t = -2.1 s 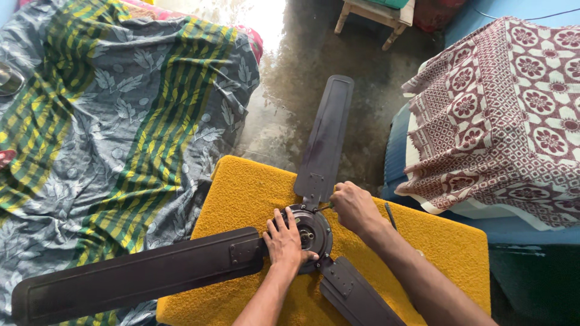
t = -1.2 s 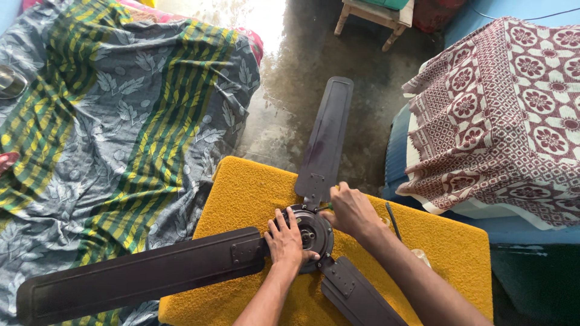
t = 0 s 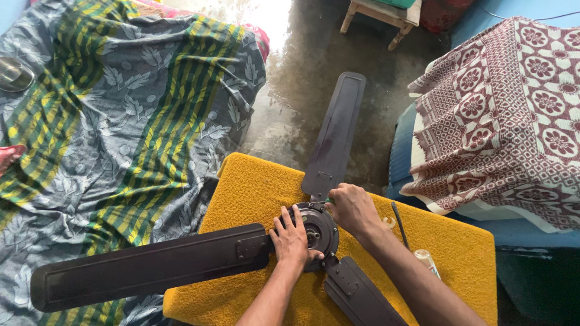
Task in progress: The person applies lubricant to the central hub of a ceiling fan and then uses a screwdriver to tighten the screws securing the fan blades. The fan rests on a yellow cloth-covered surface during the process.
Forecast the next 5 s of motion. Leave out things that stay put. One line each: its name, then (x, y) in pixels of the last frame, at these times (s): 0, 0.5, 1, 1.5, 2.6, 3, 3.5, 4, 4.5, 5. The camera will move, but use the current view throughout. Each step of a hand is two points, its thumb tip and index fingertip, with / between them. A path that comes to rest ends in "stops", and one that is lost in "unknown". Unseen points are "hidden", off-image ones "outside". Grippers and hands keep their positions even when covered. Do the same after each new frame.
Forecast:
green-handled screwdriver: (328, 201) (326, 198) (322, 198) (316, 200) (321, 197) (323, 199) (322, 199) (352, 215) (361, 258) (360, 255)
right hand: (327, 207)/(331, 201) (327, 207)/(327, 197) (325, 203)/(333, 198) (317, 201)/(333, 202) (317, 204)/(335, 200) (322, 207)/(328, 188) (318, 203)/(337, 202) (353, 217)/(358, 211) (365, 255)/(370, 254) (370, 252)/(373, 257)

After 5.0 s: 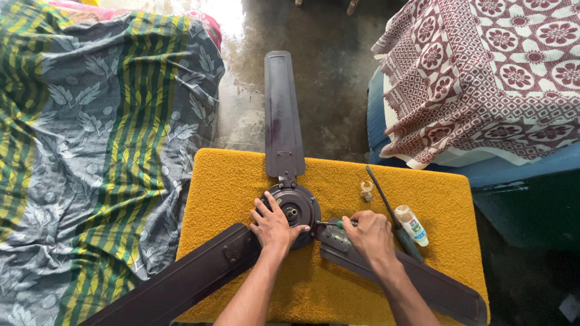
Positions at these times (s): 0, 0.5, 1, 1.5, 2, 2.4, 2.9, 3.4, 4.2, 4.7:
green-handled screwdriver: (339, 224) (327, 223) (331, 223) (334, 225) (338, 233) (336, 235) (336, 237) (331, 236) (321, 237) (318, 237)
left hand: (308, 229)/(264, 192) (307, 228)/(263, 192) (307, 228)/(262, 191) (306, 227)/(263, 190) (307, 227)/(263, 191) (307, 227)/(262, 190) (307, 227)/(264, 190) (307, 227)/(263, 191) (306, 230)/(263, 191) (254, 270)/(225, 214)
right hand: (347, 219)/(352, 223) (333, 228)/(330, 220) (332, 225)/(333, 219) (331, 232)/(342, 214) (342, 227)/(348, 228) (339, 225)/(348, 228) (341, 224)/(350, 233) (331, 225)/(344, 238) (332, 243)/(328, 236) (329, 243)/(322, 237)

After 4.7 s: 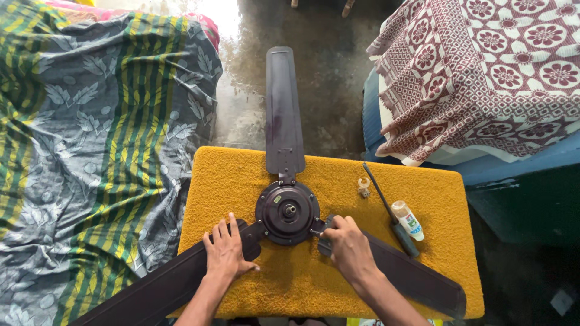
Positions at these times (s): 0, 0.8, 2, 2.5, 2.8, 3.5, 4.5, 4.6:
green-handled screwdriver: (321, 234) (299, 236) (327, 234) (324, 234) (324, 233) (294, 234) (275, 234) (274, 234)
right hand: (332, 239)/(325, 234) (297, 236)/(304, 234) (325, 232)/(335, 230) (323, 239)/(328, 232) (315, 235)/(337, 233) (291, 234)/(298, 231) (272, 232)/(282, 230) (272, 233)/(283, 232)

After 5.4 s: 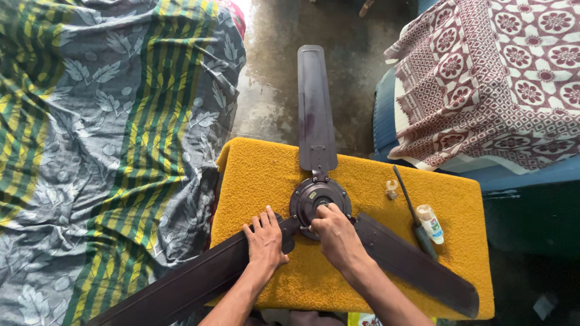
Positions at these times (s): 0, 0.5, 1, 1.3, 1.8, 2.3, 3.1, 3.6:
green-handled screwdriver: (311, 228) (313, 230) (310, 229) (312, 229) (312, 229) (316, 220) (306, 217) (300, 217)
right hand: (316, 230)/(314, 229) (319, 236)/(321, 234) (320, 235)/(313, 232) (312, 233)/(327, 238) (314, 230)/(323, 237) (313, 220)/(321, 218) (306, 218)/(315, 217) (308, 220)/(307, 218)

